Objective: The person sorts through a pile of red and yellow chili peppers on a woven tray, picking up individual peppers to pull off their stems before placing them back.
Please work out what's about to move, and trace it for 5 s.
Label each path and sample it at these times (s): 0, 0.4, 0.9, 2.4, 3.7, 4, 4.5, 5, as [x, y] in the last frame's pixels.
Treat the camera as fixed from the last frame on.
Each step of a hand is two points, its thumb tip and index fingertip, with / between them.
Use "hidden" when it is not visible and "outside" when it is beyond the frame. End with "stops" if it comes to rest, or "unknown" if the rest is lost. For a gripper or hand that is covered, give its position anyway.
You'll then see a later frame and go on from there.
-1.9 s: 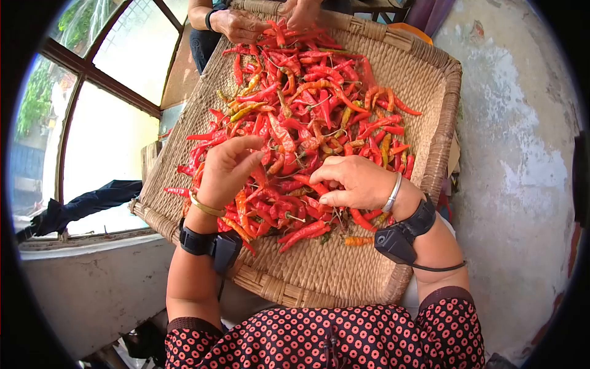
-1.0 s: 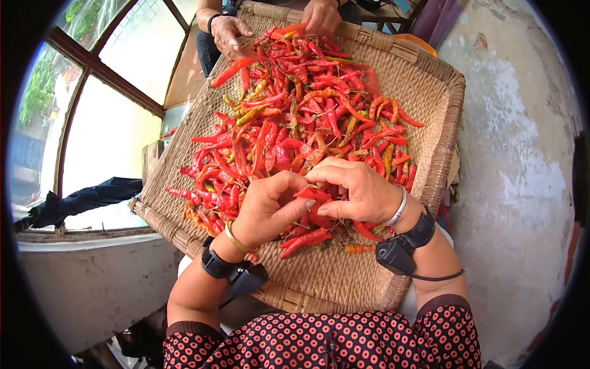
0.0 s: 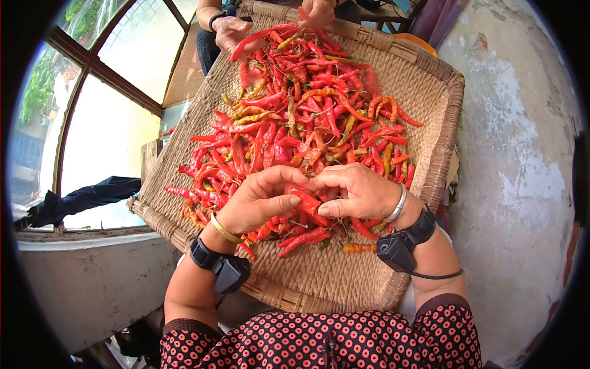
dark red chili pepper: hidden hidden hidden hidden [316, 211] [305, 226] [304, 226] hidden
left hand: [298, 196]/[307, 180] [294, 204]/[298, 198] [266, 165]/[264, 140] [226, 220]/[231, 201] [298, 215]/[296, 198] [273, 189]/[265, 177] [279, 189]/[280, 170] [301, 227]/[299, 212]
right hand: [321, 209]/[318, 196] [324, 211]/[321, 200] [326, 195]/[326, 184] [333, 213]/[328, 197] [339, 230]/[331, 220] [331, 213]/[326, 201] [331, 208]/[323, 192] [327, 205]/[316, 185]

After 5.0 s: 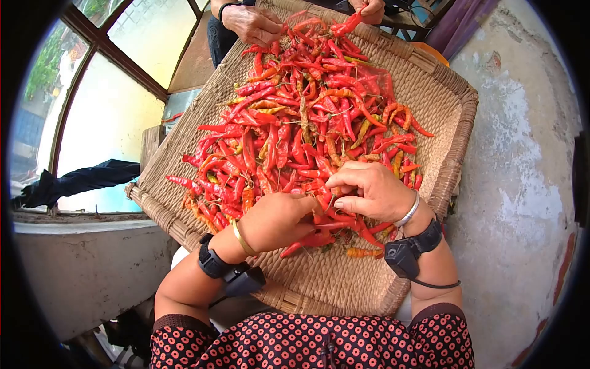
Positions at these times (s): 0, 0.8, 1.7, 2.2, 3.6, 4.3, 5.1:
glossy red chili pepper: hidden [323, 210] [302, 137] hidden hidden hidden hidden
left hand: [309, 229]/[309, 213] [309, 215]/[307, 213] [273, 143]/[289, 138] [316, 203]/[314, 175] [304, 217]/[310, 194] [307, 231]/[314, 220] [316, 205]/[317, 203]
right hand: [339, 208]/[330, 187] [346, 237]/[338, 221] [362, 156]/[353, 146] [340, 210]/[335, 193] [343, 207]/[338, 190] [347, 224]/[350, 217] [336, 208]/[327, 191]

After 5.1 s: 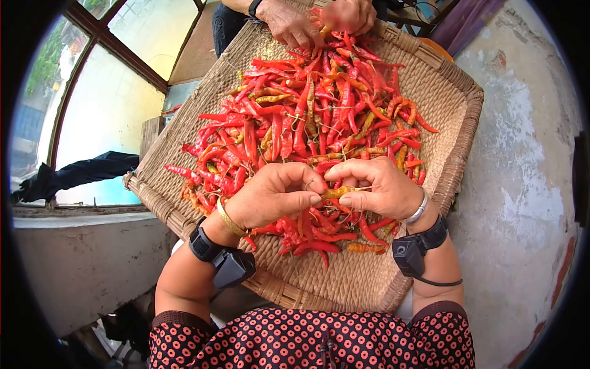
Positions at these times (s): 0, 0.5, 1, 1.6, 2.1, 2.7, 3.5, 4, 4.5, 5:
small yellow chili pepper: [337, 193] [335, 194] [280, 85] hidden hidden hidden hidden hidden hidden hidden
curved red chili pepper: hidden hidden hidden hidden [341, 221] [304, 138] hidden hidden hidden hidden
left hand: [320, 196]/[321, 194] [329, 206]/[332, 194] [269, 115]/[268, 94] [315, 202]/[317, 192] [326, 203]/[330, 171] [286, 137]/[285, 120] [313, 226]/[319, 215] [335, 203]/[332, 186] [326, 195]/[326, 199] [264, 116]/[258, 96]
right hand: [340, 200]/[331, 182] [340, 197]/[335, 187] [346, 188]/[340, 164] [352, 203]/[349, 190] [351, 207]/[345, 203] [352, 176]/[350, 170] [355, 213]/[354, 204] [344, 190]/[339, 177] [340, 193]/[332, 172] [355, 170]/[353, 142]

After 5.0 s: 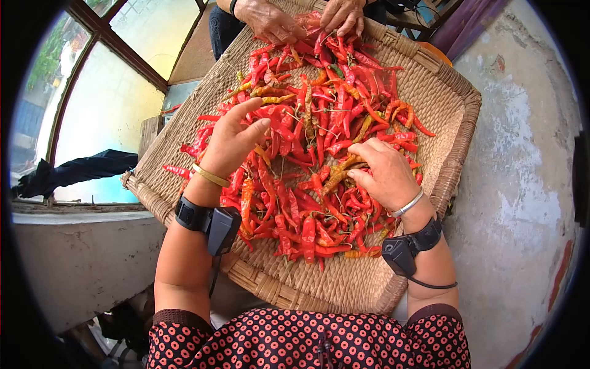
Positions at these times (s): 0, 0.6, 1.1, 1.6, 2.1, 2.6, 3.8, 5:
yellow-orange chili pepper: hidden [361, 168] [349, 173] [331, 206] hidden hidden hidden hidden
left hand: [264, 119]/[259, 99] [280, 169]/[288, 142] [300, 173]/[302, 158] [334, 221]/[336, 210] [303, 173]/[303, 147] [310, 202]/[325, 178] [327, 217]/[330, 199] [334, 215]/[333, 186]
right hand: [352, 174]/[351, 146] [373, 185]/[375, 170] [367, 182]/[369, 179] [352, 207]/[350, 203] [356, 196]/[354, 175] [356, 206]/[362, 199] [359, 205]/[370, 214] [348, 196]/[346, 191]

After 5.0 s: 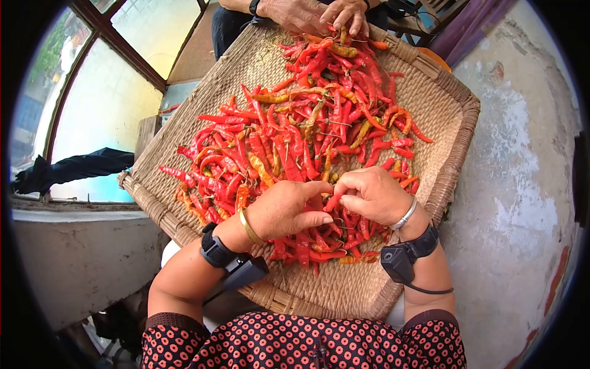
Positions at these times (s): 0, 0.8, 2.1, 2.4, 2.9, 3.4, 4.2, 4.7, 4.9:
long curved red chili pepper: hidden hidden hidden hidden [327, 203] [320, 219] [243, 91] stops
plump red chili pepper: hidden hidden hidden hidden hidden hidden hidden [322, 208] [313, 198]
left hand: [330, 221]/[329, 191] [301, 189]/[306, 174] [309, 230]/[322, 213] [310, 228]/[323, 207] [322, 214]/[321, 213] [318, 232]/[325, 222] [284, 178]/[292, 170] [313, 228]/[313, 218] [301, 215]/[301, 208]
right hand: [344, 201]/[342, 197] [339, 232]/[330, 214] [337, 222]/[330, 205] [339, 221]/[333, 208] [334, 217]/[325, 194] [344, 237]/[345, 229] [340, 202]/[341, 185] [338, 198]/[335, 192] [344, 184]/[339, 176]

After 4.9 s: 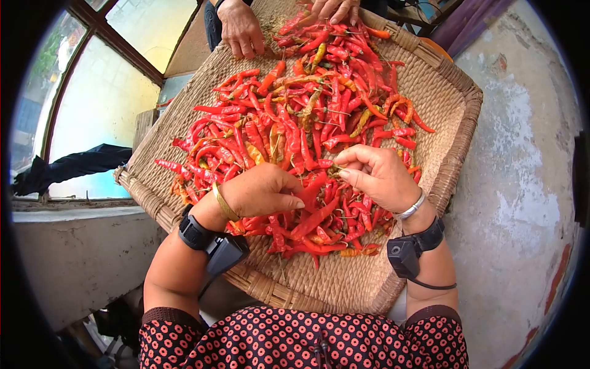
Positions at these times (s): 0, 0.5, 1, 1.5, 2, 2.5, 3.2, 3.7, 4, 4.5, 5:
slim red chili pepper: hidden [324, 211] [307, 124] hidden hidden hidden hidden hidden hidden hidden hidden
bent red chili pepper: hidden hidden hidden hidden [322, 171] [299, 158] [326, 190] [306, 138] [301, 131] [310, 138] [322, 108]
orange-red chili pepper: hidden hidden hidden hidden hidden hidden hidden [359, 110] [361, 126] hidden hidden
left hand: [299, 207]/[299, 199] [305, 220]/[297, 206] [280, 132]/[282, 121] [296, 166]/[303, 158] [309, 179]/[309, 175] [289, 163]/[285, 165] [316, 183]/[311, 189] [291, 141]/[293, 148] [293, 138]/[291, 138] [303, 141]/[303, 145] [293, 135]/[297, 129]
right hand: [344, 175]/[339, 166] [338, 190]/[334, 177] [349, 162]/[349, 153] [341, 189]/[335, 164] [344, 174]/[344, 169] [378, 180]/[383, 178] [377, 195]/[365, 189] [369, 131]/[372, 125] [360, 144]/[367, 139] [343, 110]/[334, 91] [346, 104]/[334, 98]

